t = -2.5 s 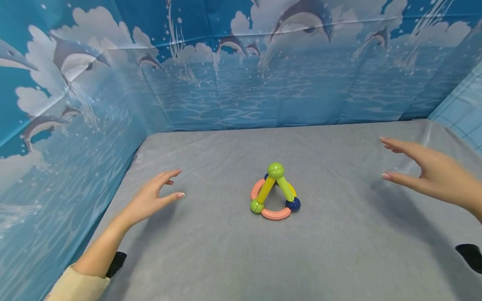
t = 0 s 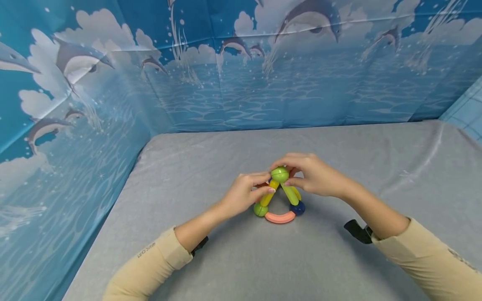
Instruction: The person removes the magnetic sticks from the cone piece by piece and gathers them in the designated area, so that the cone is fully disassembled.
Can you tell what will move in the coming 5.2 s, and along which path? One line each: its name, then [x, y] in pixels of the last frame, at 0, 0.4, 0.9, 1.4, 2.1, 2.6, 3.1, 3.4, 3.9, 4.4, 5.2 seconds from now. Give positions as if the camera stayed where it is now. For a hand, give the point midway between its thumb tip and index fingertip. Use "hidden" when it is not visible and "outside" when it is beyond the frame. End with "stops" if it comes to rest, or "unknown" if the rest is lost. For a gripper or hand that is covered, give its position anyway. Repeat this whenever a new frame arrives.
green magnetic ball: [280, 175] [281, 176] [282, 175] [285, 173] [300, 169] [321, 169] [334, 169] [336, 168] [333, 167] [331, 171] [331, 173]
right hand: [285, 178] [286, 180] [287, 180] [291, 178] [305, 173] [325, 172] [337, 170] [340, 170] [338, 169] [337, 174] [337, 168]

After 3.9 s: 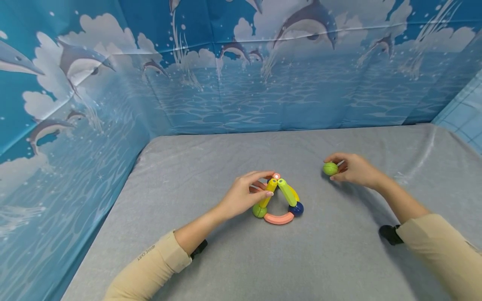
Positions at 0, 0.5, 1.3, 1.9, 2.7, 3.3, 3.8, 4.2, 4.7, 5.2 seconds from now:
left hand: [282, 184] [282, 184] [281, 184] [277, 189] [268, 199] stops
right hand: [335, 171] [333, 176] [334, 169] [319, 178] [298, 201] [295, 201] [296, 202] [297, 202] [298, 203] [301, 205]

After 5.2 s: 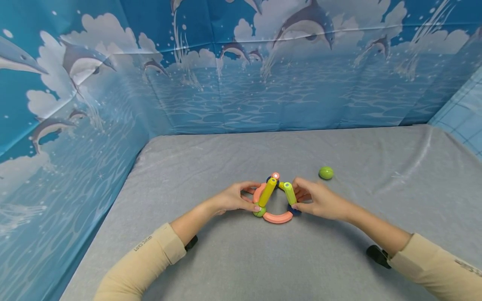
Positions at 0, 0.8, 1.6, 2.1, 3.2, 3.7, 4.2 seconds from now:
lime green magnetic stick: [291, 195] [296, 186] [332, 166] [343, 168] [337, 174] stops
right hand: [300, 203] [303, 194] [338, 174] [351, 176] [345, 179] [351, 170] [325, 165]

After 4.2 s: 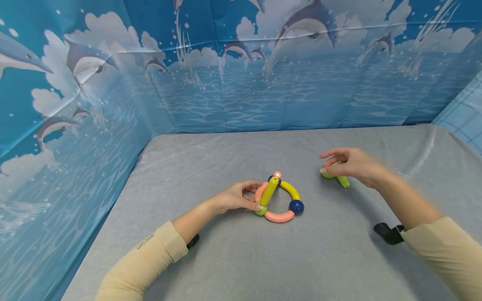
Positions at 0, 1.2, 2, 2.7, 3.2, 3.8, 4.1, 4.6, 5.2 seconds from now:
straight pink magnetic stick: [277, 175] [273, 166] [272, 160] [271, 160] [271, 160] [275, 153] [278, 153] [290, 149] [309, 146]
right hand: [327, 164] [280, 170] [278, 167] [278, 168] [277, 166] [282, 160] [284, 160] [297, 157] [315, 153]

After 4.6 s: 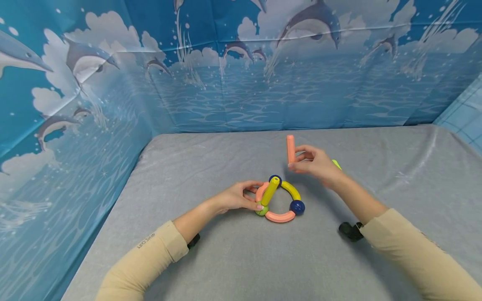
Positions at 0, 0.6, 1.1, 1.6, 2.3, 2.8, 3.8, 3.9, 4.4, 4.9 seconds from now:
straight pink magnetic stick: [291, 150] [310, 147] [328, 147] [349, 153] [351, 169] [347, 173] stops
right hand: [297, 158] [316, 154] [336, 153] [356, 159] [360, 176] [358, 177] [314, 175] [304, 181] [273, 194] [269, 189]

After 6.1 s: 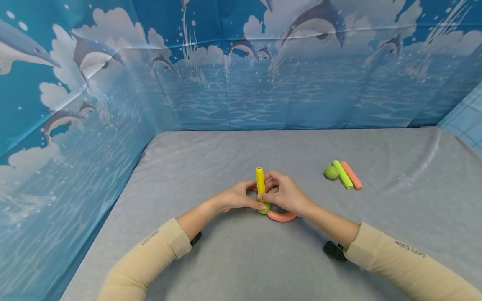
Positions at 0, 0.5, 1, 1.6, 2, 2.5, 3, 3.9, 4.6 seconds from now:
straight yellow magnetic stick: [261, 183] [258, 189] [264, 177] [288, 166] [326, 160] [362, 167] [369, 172] [362, 176] [360, 178]
right hand: [267, 191] [264, 194] [270, 184] [295, 172] [332, 164] [370, 171] [377, 176] [370, 179] [369, 177]

